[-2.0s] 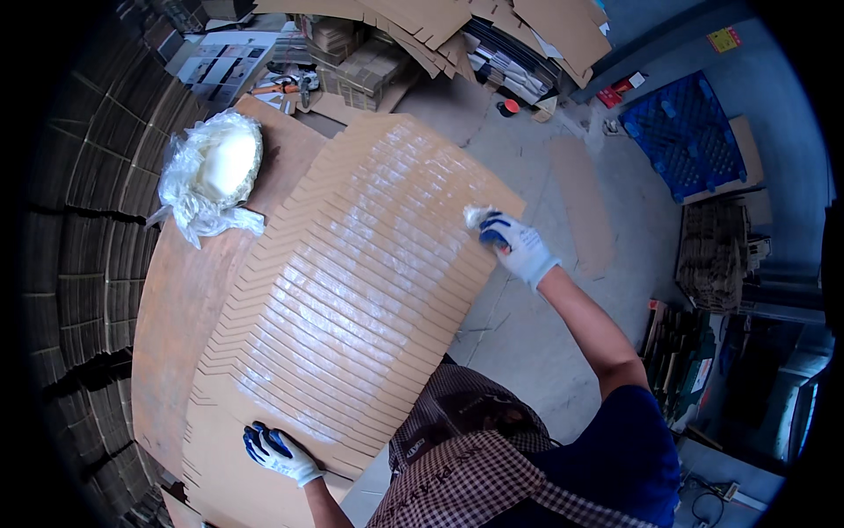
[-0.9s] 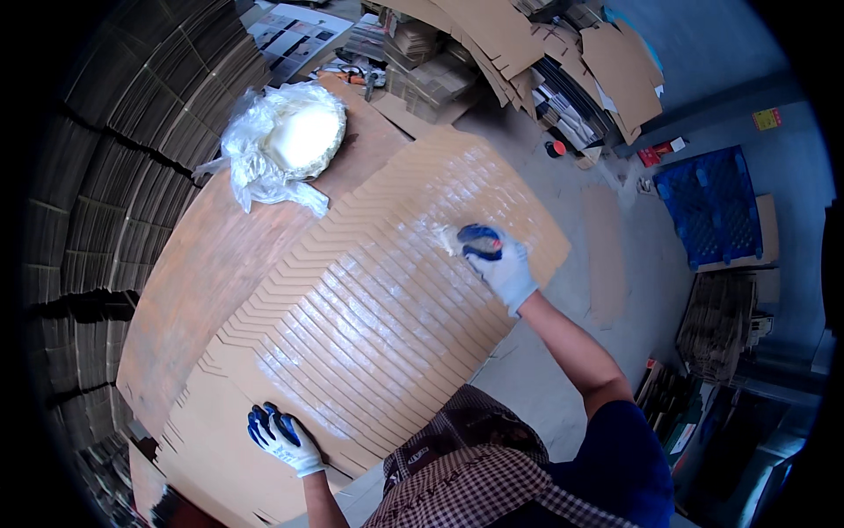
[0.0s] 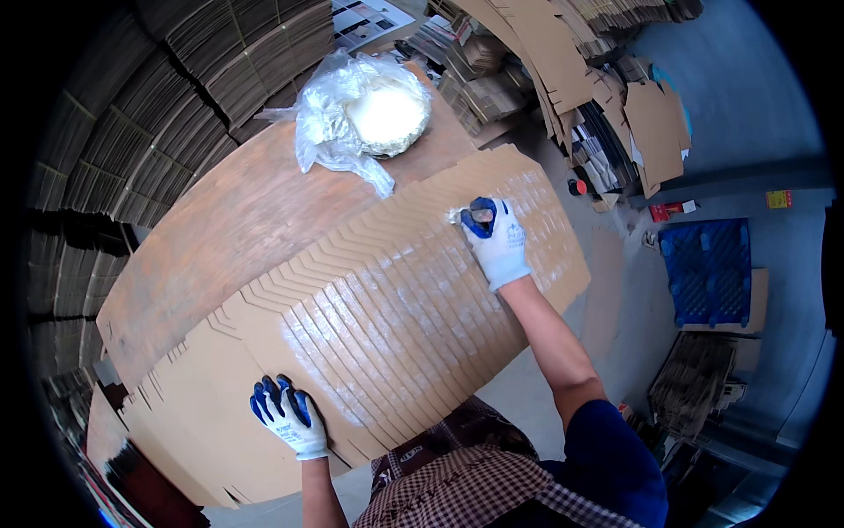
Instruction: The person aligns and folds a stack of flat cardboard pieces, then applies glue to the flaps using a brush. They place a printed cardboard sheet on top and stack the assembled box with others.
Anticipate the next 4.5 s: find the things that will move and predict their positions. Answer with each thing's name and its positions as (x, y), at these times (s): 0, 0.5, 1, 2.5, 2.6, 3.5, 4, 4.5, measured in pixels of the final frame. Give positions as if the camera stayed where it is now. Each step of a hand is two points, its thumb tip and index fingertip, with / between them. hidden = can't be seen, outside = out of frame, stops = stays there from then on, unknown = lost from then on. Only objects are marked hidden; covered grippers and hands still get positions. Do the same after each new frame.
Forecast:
small glue brush: (468, 216) (448, 222) (473, 234) (425, 303) (418, 312) (340, 341) (328, 340) (415, 332)
left hand: (296, 397)/(282, 381) (300, 394)/(288, 382) (299, 394)/(285, 379) (304, 388)/(286, 372) stops
right hand: (459, 224)/(474, 212) (454, 219)/(470, 208) (468, 237)/(484, 221) (438, 322)/(427, 295) (435, 334)/(422, 308) (382, 366)/(360, 350) (359, 359)/(342, 338) (429, 353)/(421, 332)

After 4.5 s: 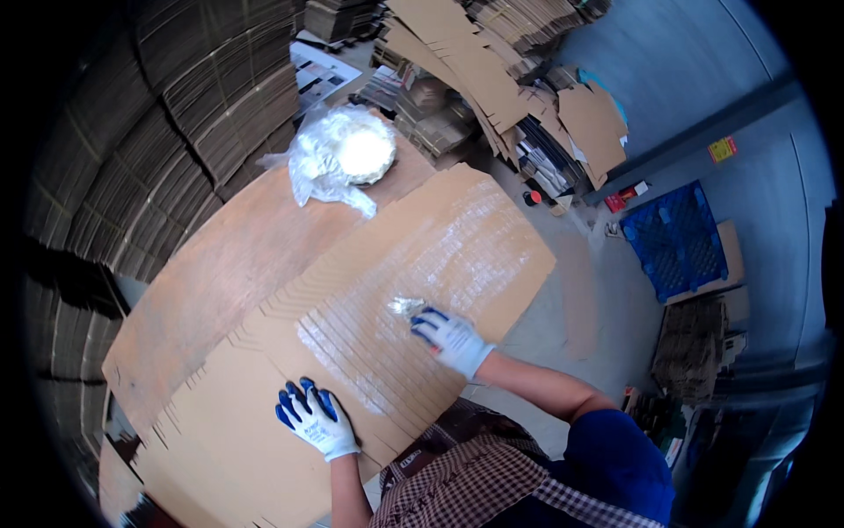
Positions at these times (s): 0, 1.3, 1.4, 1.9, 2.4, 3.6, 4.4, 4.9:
small glue brush: (413, 314) (458, 193) (440, 181) (384, 207) (325, 237) hidden hidden hidden
left hand: (322, 396)/(305, 381) (315, 410)/(299, 395) (317, 410)/(302, 397) (328, 396)/(307, 387) (335, 381)/(306, 371) unknown
right hand: (428, 341)/(417, 323) (449, 198)/(456, 187) (436, 194)/(440, 180) (327, 206)/(323, 199) (343, 311)/(325, 299) outside unknown

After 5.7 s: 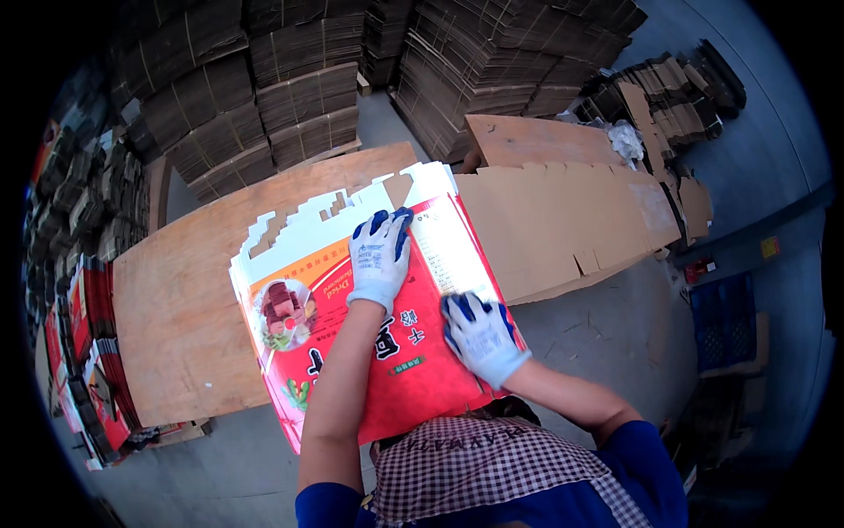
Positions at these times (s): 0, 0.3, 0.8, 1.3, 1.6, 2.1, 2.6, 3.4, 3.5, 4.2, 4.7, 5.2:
red printed cardboard box sheet: (369, 317) (371, 319) (358, 313) (347, 328) (334, 329) (214, 382) (214, 382) (214, 382) (214, 382) (214, 382) (214, 382) (354, 327)
square metal weight with red handle: (96, 384) (96, 384) (96, 384) (96, 384) (96, 384) (96, 384) (96, 384) (120, 385) (121, 393) (156, 360) (147, 370) (147, 370)
left hand: (407, 241)/(403, 214) (421, 243)/(412, 219) (455, 294)/(442, 273) (404, 405)/(384, 383) (276, 489)/(276, 481) (248, 495)/(254, 489) (223, 512)/(236, 512) (184, 499)/(196, 500) (191, 504)/(204, 506) (153, 461)/(157, 456) (204, 375)/(228, 372) (283, 313)/(303, 304)
right hand: (450, 335)/(449, 308) (474, 331)/(470, 301) (457, 231)/(453, 203) (457, 220)/(453, 195) (397, 238)/(393, 203) (159, 430)/(150, 418) (121, 398)/(125, 397) (109, 365)/(114, 372) (113, 377)/(117, 385) (146, 353)/(155, 361) (210, 411)/(228, 387) (511, 262)/(525, 266)

